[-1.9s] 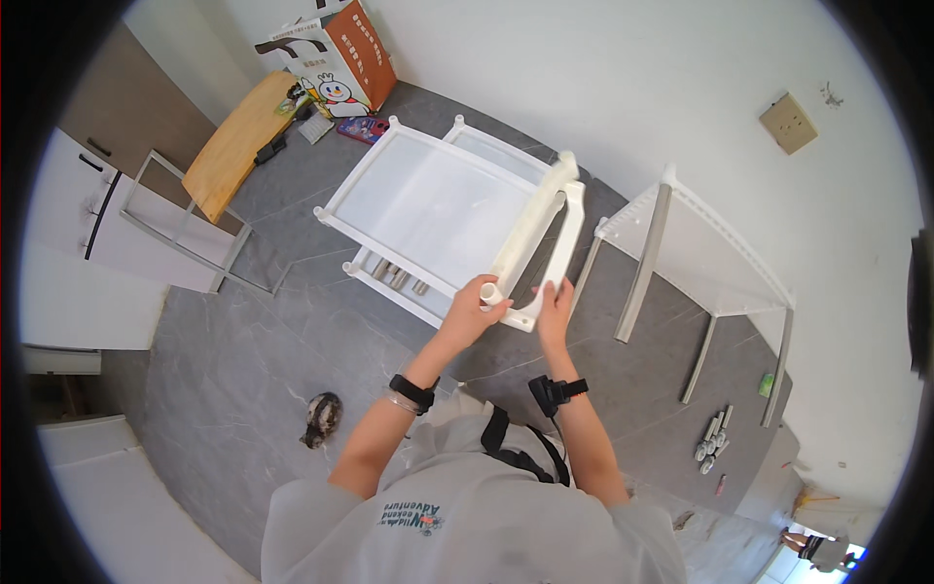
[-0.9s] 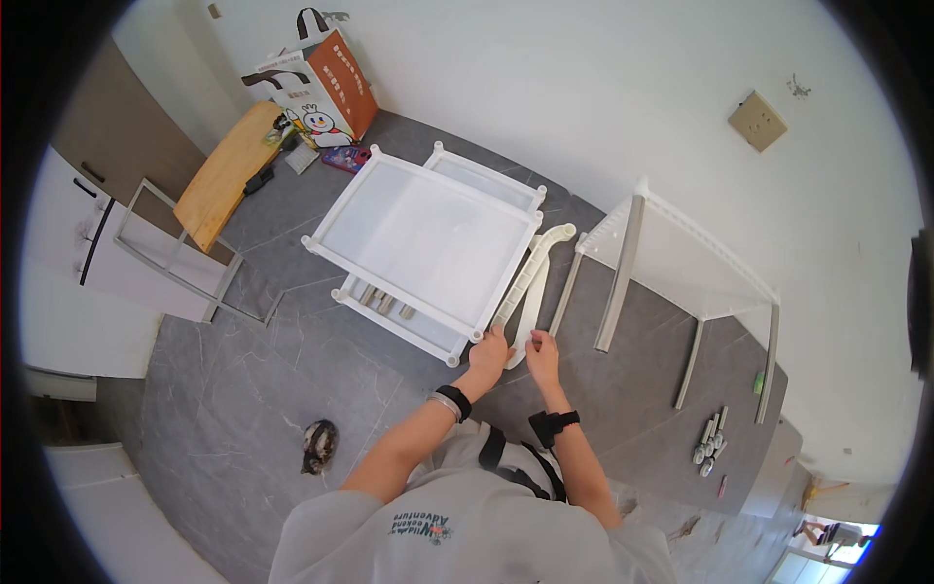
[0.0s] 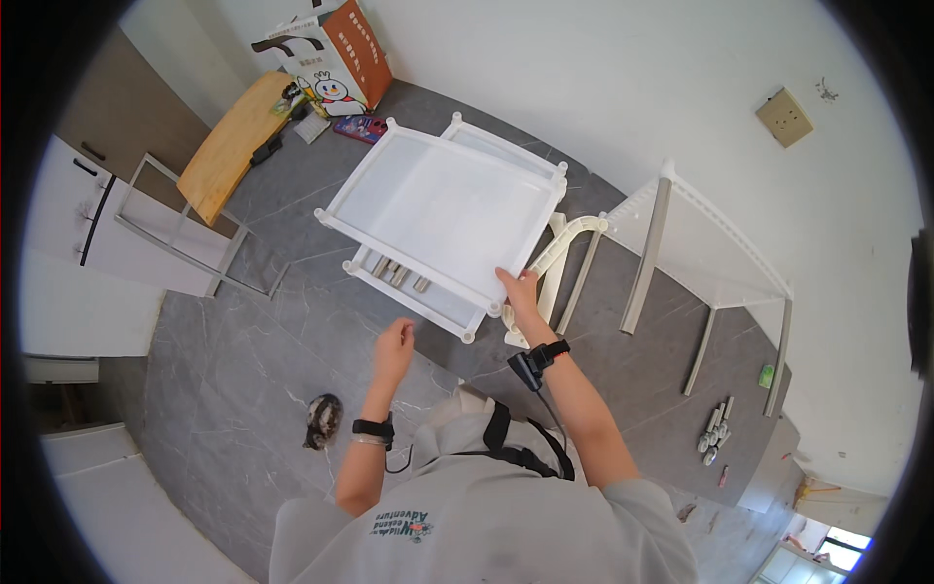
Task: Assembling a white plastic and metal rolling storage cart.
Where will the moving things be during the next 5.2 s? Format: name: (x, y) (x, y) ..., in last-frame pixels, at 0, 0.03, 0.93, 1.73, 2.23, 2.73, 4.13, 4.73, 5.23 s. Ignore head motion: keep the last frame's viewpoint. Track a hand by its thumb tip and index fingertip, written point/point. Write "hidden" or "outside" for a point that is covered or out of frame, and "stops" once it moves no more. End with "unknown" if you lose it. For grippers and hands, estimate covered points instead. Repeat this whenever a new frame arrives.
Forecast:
white plastic shelf tray: (444, 209) (441, 210) (462, 259) (648, 376) (750, 489) (737, 484) (696, 422) (678, 409) (663, 394)
steel tube 1: (422, 283) (422, 283) (422, 283) (422, 283) (422, 283) (422, 283) (422, 283) (422, 283) (449, 231)
left hand: (411, 328)/(412, 324) (408, 330)/(408, 326) (332, 283)/(319, 277) (405, 295)/(428, 297) (547, 366)/(528, 386) (586, 367)/(550, 359) (592, 341)/(571, 332) (512, 299)/(508, 302) (431, 271)/(427, 255)
right hand: (498, 272)/(514, 270) (498, 270)/(512, 267) (535, 313)/(541, 294) (662, 410)/(655, 390) (738, 464)/(720, 453) (746, 444)/(727, 445) (747, 440)/(748, 428) (655, 392)/(674, 371) (645, 392)/(668, 374)

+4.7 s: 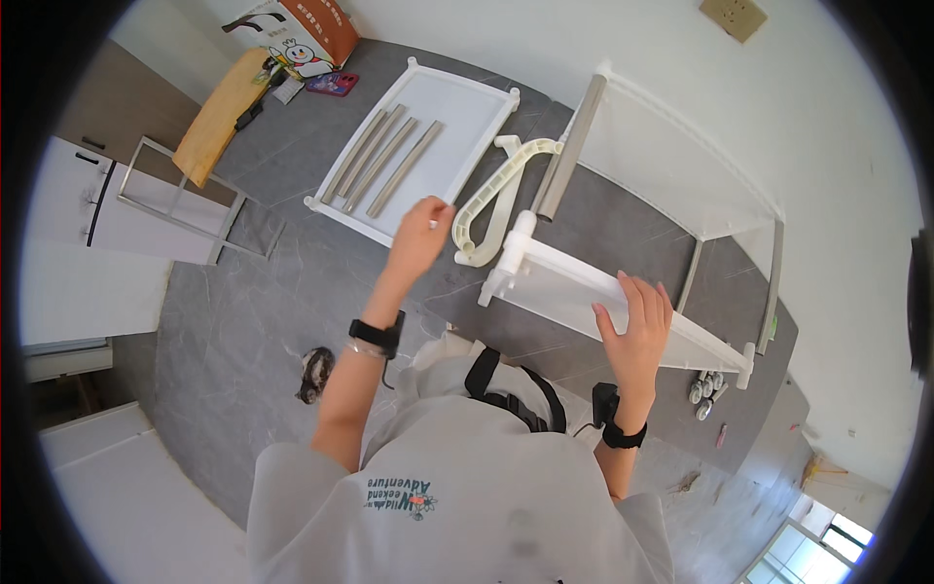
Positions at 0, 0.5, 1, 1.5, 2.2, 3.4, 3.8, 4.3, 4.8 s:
white plastic shelf tray: (613, 307) (608, 304) (618, 311) (627, 330) (627, 330) (591, 330) (618, 303) (629, 312) (624, 325)
steel tube 1: (404, 168) (408, 163) (417, 146) (594, 281) (605, 360) (564, 315) (631, 341) (653, 400) (648, 413)
left hand: (446, 209)/(446, 214) (393, 203)/(388, 188) (411, 198)/(400, 181) (500, 333)/(493, 293) (492, 312)/(493, 284) (450, 283)/(452, 299) (489, 299)/(494, 309) (508, 321)/(501, 328) (530, 331)/(513, 336)
right hand: (605, 303)/(624, 276) (594, 304)/(619, 281) (625, 316)/(633, 313) (637, 336)/(644, 292) (610, 324)/(601, 298) (528, 310)/(560, 287) (614, 338)/(626, 319) (609, 383)/(616, 363) (599, 400)/(607, 379)

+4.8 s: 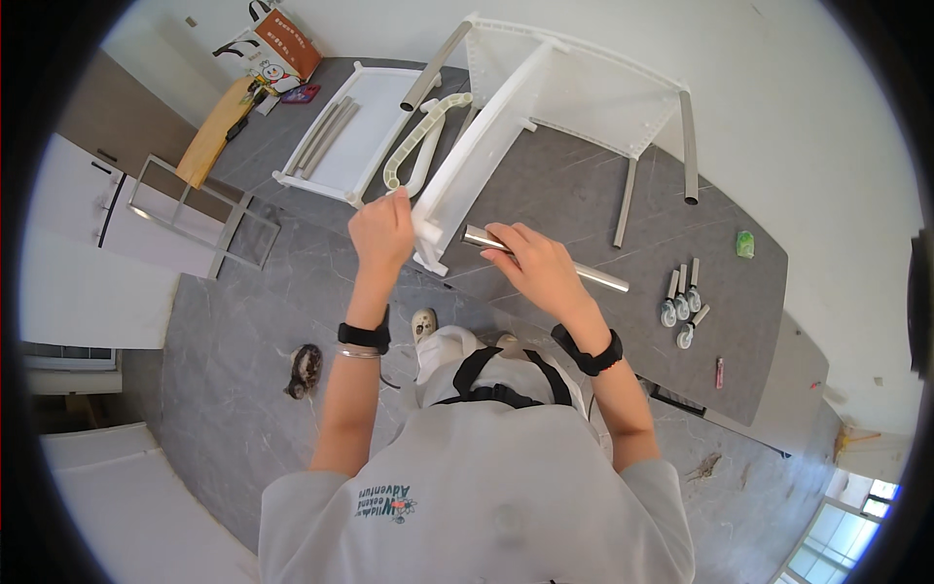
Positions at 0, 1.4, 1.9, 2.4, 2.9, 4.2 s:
white plastic shelf tray: (477, 158) (499, 151) (496, 156) (496, 148) (493, 125) (497, 142)
steel tube 1: (547, 260) (596, 264) stops
left hand: (405, 191)/(402, 210) (478, 210)/(467, 207) (476, 213)/(471, 206) (480, 205)/(478, 199) (480, 214)/(478, 206) (432, 202)/(434, 193)
right hand: (489, 256)/(494, 233) (522, 261)/(527, 237) (509, 262)/(521, 249) (503, 260)/(516, 234) (497, 267)/(518, 247) (500, 275)/(526, 246)

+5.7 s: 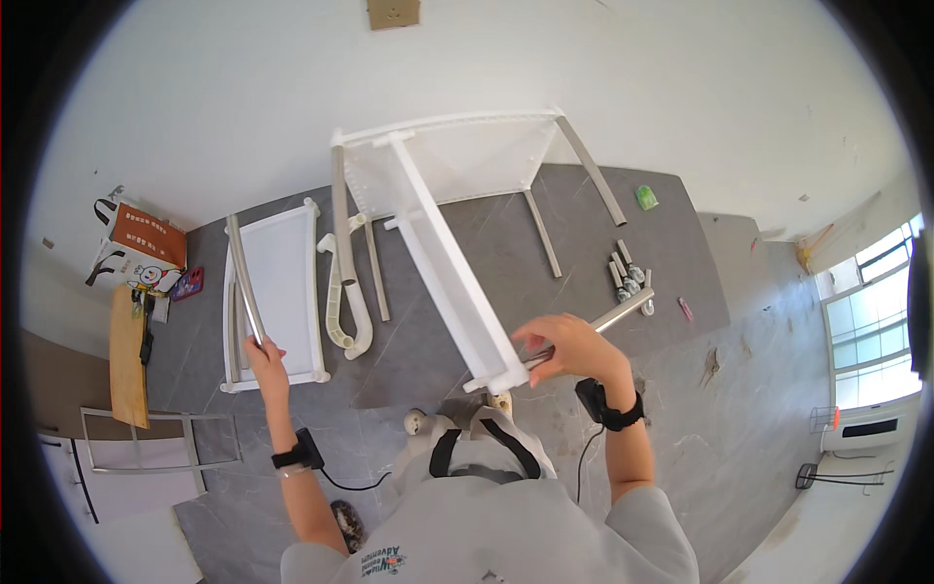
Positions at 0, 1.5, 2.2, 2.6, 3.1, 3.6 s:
white plastic shelf tray: (450, 270) (446, 267) (506, 277) (506, 299) (496, 325) (511, 320)
steel tube 1: (595, 326) (569, 309) (634, 234) (606, 111) (555, 135) (571, 141)
steel tube 2: (245, 285) (585, 355) (604, 331) (613, 331) (647, 316) (647, 309)
left hand: (265, 338)/(261, 336) (491, 380)/(476, 371) (538, 391)/(524, 391) (538, 376)/(525, 377) (509, 304)/(480, 301) (533, 305)/(474, 274)
right hand: (529, 390)/(521, 343) (578, 359)/(581, 352) (595, 340)/(593, 319) (603, 341)/(600, 317) (624, 317)/(621, 294) (607, 314)/(611, 294)

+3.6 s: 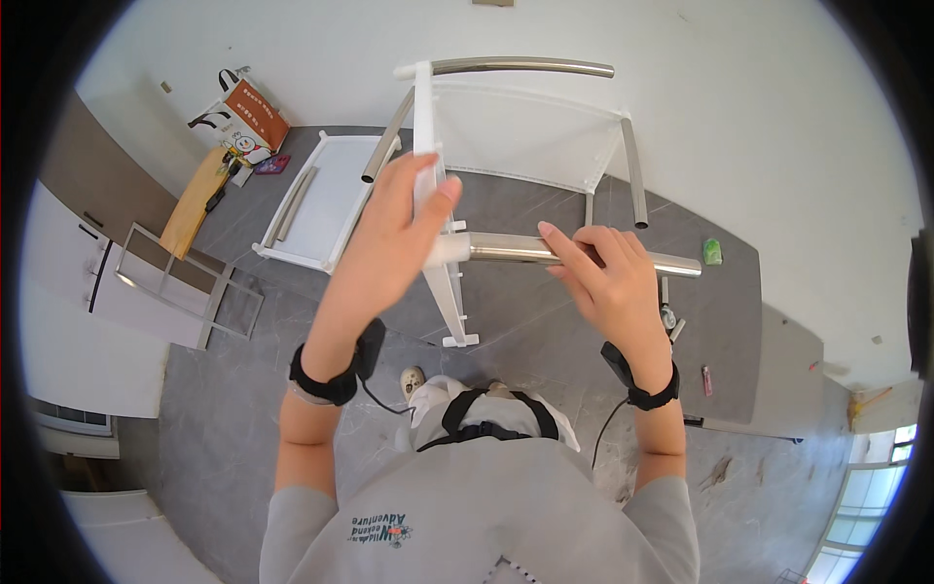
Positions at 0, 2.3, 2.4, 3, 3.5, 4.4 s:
white plastic shelf tray: (435, 204) (425, 176) (428, 175) (498, 210) (468, 187) (463, 187)
steel tube 1: (525, 64) (512, 52) (514, 51) (599, 120) (538, 61) (532, 52)
steel tube 2: (584, 254) (562, 226) (565, 226) (632, 294) (610, 242) (578, 240)
left hand: (449, 189)/(424, 161) (369, 182)/(400, 173) (361, 185)/(391, 178) (301, 234)/(314, 237) (293, 248)/(293, 247) (306, 243)/(295, 233)
right hand: (557, 264)/(550, 226) (493, 229)/(491, 194) (494, 233)/(492, 199) (504, 283)/(548, 272) (476, 273)/(511, 258) (453, 273)/(481, 260)

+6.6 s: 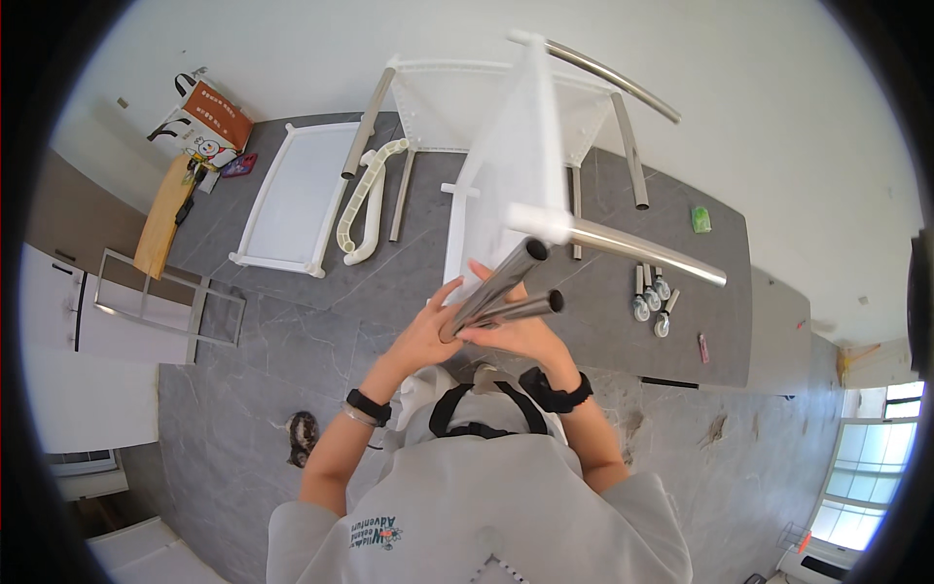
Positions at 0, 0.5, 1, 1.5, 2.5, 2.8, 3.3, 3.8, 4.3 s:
white plastic shelf tray: (508, 182) (496, 163) (430, 152) (422, 161) (427, 198) (435, 206) (450, 250) (439, 265) (439, 254)
steel tube 1: (616, 79) (621, 83) (562, 42) (550, 35) (516, 28) (512, 60) (528, 123) (492, 193) (489, 193)
steel tube 2: (649, 251) (629, 255) (565, 219) (542, 217) (570, 89) (571, 27) (552, 43) (506, 106) (499, 103)
steel tube 3: (493, 288) (480, 276) (450, 263) (524, 255) (546, 261) (522, 299) (496, 374) (487, 351) (513, 329)
steel tube 4: (514, 310) (512, 301) (469, 297) (527, 285) (537, 278) stops
left hand: (458, 335)/(477, 299) (474, 327)/(471, 286) (431, 278)/(422, 256) (421, 274)/(416, 254) (440, 266)/(429, 258) (443, 226)/(435, 224) (430, 237)/(438, 246) (423, 204)/(434, 222) (462, 312)/(425, 287)
right hand: (468, 339)/(466, 273) (461, 322)/(458, 297) (447, 311)/(442, 291) (511, 265)/(523, 263) (537, 267)/(549, 271) (513, 307)/(517, 293) (490, 381)/(484, 360) (482, 363)/(479, 345) (510, 341)/(507, 306)

